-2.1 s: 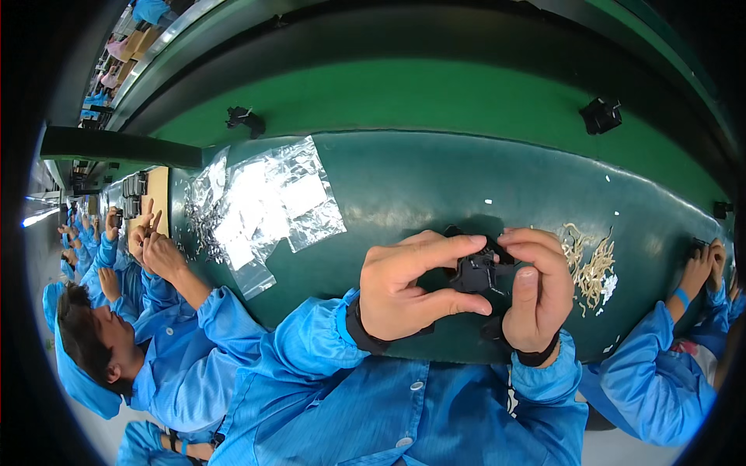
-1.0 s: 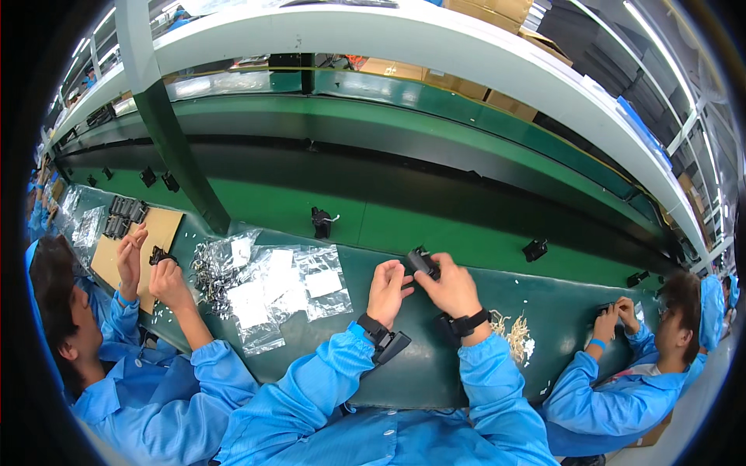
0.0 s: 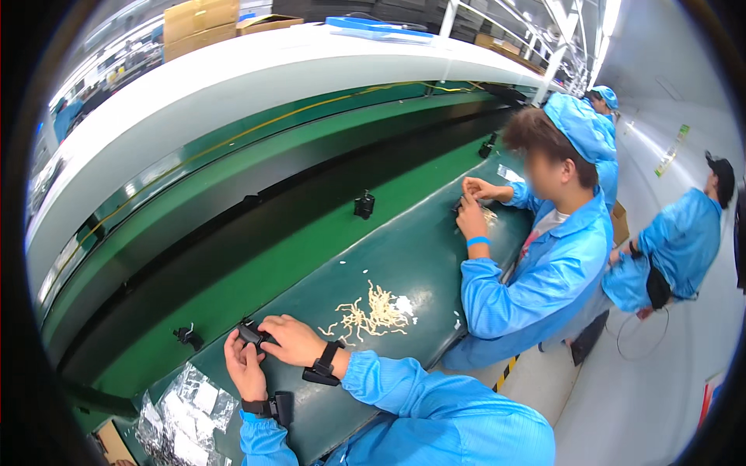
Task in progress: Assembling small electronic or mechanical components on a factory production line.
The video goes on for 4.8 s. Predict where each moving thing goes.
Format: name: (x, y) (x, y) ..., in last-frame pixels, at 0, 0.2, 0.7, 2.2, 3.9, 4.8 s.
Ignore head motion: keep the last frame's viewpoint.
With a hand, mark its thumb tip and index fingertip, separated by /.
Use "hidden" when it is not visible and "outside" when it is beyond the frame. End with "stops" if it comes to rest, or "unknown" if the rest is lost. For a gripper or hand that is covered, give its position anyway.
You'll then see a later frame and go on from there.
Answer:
right hand: (267, 344)/(263, 329) (266, 346)/(261, 331) (340, 210)/(347, 190) (283, 385)/(268, 362) (252, 345)/(248, 329) (254, 351)/(241, 326)

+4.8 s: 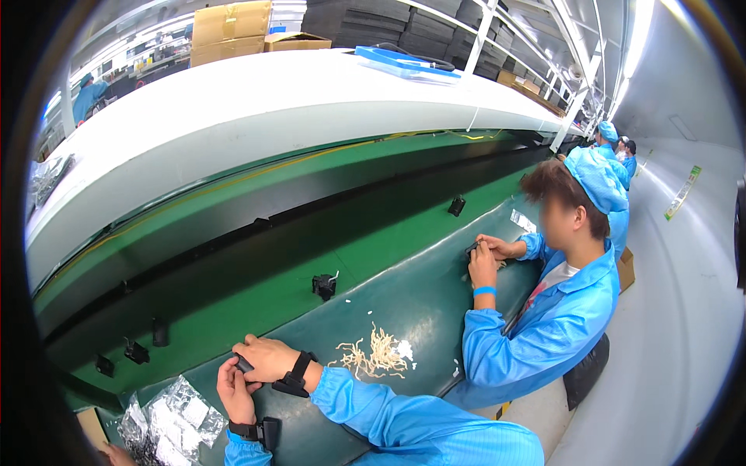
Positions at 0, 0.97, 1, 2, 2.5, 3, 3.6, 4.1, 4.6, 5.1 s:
black plastic component with wire: (244, 362) (241, 364) (239, 361) (237, 345) (242, 308) (301, 300) stops
black plastic component with wire: (160, 332) (160, 332) (160, 332) (160, 332) (160, 332) (160, 332) (224, 384) (212, 390) (235, 400) (204, 399)
left hand: (237, 370)/(236, 358) (240, 373)/(238, 358) (241, 372)/(238, 357) (244, 367)/(236, 354) (248, 366)/(241, 354) (251, 367)/(243, 354) (255, 374)/(240, 356) (269, 383)/(245, 360) (268, 390)/(254, 375) (281, 409)/(281, 404)
right hand: (250, 375)/(240, 348) (248, 377)/(237, 344) (249, 374)/(238, 340) (256, 344)/(254, 312) (259, 314)/(264, 293) (234, 326)/(229, 306) (274, 388)/(271, 383) (279, 378)/(273, 368) (273, 382)/(273, 374) (293, 405)/(282, 397)

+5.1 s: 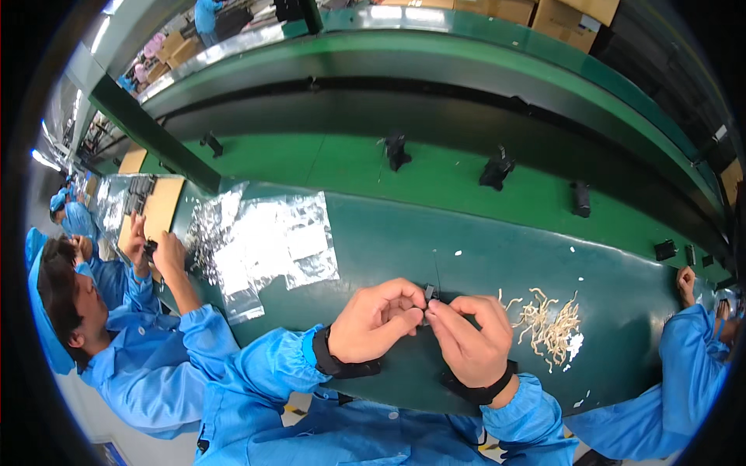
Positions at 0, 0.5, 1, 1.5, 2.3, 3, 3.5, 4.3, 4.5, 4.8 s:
black plastic component with wire: (429, 298) (410, 284) (391, 290) (366, 309) (403, 317) (404, 317) (408, 314) stops
thin beige twist tie: hidden hidden (437, 308) (565, 296) hidden hidden hidden hidden hidden hidden
left hand: (419, 312)/(424, 306) (420, 318)/(424, 313) (415, 315)/(420, 310) (416, 316)/(421, 302) (422, 332)/(430, 308) (421, 328)/(436, 309) (424, 330)/(434, 309) stops
right hand: (439, 319)/(438, 303) (436, 320)/(438, 304) (444, 313)/(446, 307) (539, 316)/(543, 315) (441, 335)/(444, 313) (446, 334)/(448, 319) (452, 332)/(449, 321) (449, 331)/(451, 320) (445, 334)/(448, 323) (442, 336)/(448, 328)

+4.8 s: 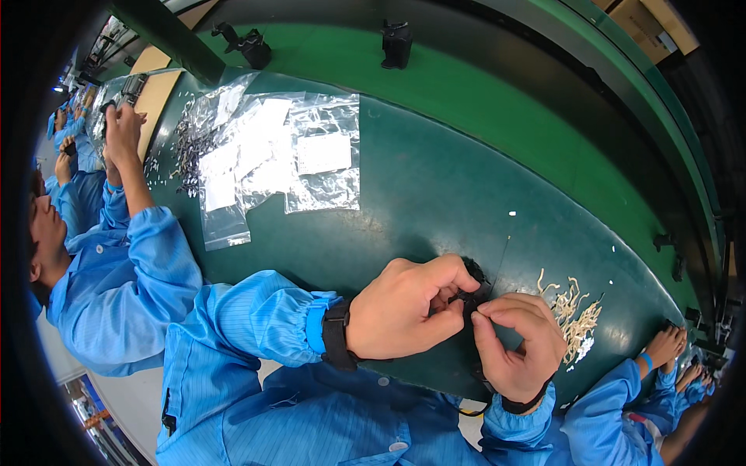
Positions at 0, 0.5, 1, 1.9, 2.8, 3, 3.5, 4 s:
black plastic component with wire: (473, 290) (473, 286) (487, 298) (497, 295) (502, 322) (518, 301) (554, 274) (621, 186)
left hand: (457, 308)/(465, 287) (458, 304)/(464, 285) (466, 316)/(481, 286) (464, 314)/(483, 271) (469, 329)/(493, 290) (468, 291)/(489, 256) (477, 229)/(490, 214) (480, 216)/(492, 220)
right hand: (480, 315)/(496, 312) (483, 308)/(499, 305) (500, 302)/(509, 289) (491, 305)/(499, 290) (456, 358)/(473, 353) (490, 315)/(532, 284) (536, 282)/(571, 245) (611, 182)/(628, 185)

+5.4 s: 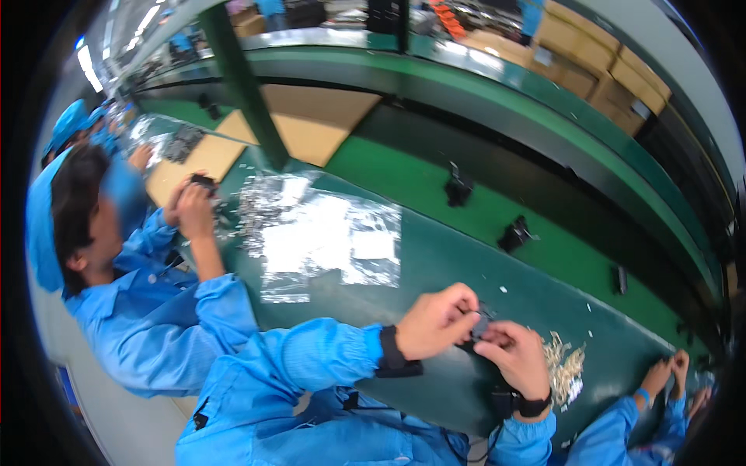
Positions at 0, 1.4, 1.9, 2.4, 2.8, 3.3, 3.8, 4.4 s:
left hand: (474, 320)/(472, 309) (469, 341)/(471, 338) (461, 324)/(460, 329) (466, 335)/(470, 314) (468, 341)/(474, 325) (467, 339)/(474, 325) (465, 331)/(474, 322) (462, 332)/(472, 321)
right hand: (479, 345)/(489, 327) (488, 339)/(492, 326) (495, 335)/(503, 329) (562, 356)/(564, 355) (504, 339)/(512, 318) (487, 350)/(494, 337) (481, 353)/(489, 341) (477, 353)/(484, 342)

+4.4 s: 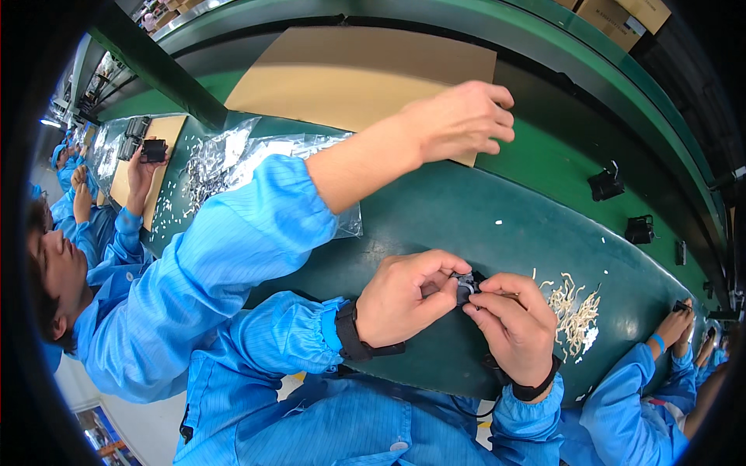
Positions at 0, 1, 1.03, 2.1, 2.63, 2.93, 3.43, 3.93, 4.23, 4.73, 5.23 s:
black plastic component with wire: (465, 288) (468, 278) (468, 278) (473, 274) (476, 274) (472, 275) (481, 274) (481, 279) (477, 267) (478, 257) (491, 218)
left hand: (451, 285)/(462, 270) (454, 289)/(457, 277) (453, 288)/(455, 276) (452, 287)/(457, 268) (456, 287)/(463, 262) (455, 290)/(462, 263) (460, 294)/(471, 257) (462, 304)/(474, 264) (459, 278)/(471, 244) (459, 247)/(465, 219) (458, 216)/(462, 201)
right hand: (473, 311)/(479, 298) (471, 313)/(477, 295) (471, 313)/(477, 294) (481, 297)/(493, 281) (485, 293)/(498, 279) (483, 294)/(496, 279) (495, 289)/(515, 267) (498, 290)/(514, 261) (478, 291)/(500, 250) (464, 285)/(492, 242) (483, 239)/(509, 214)

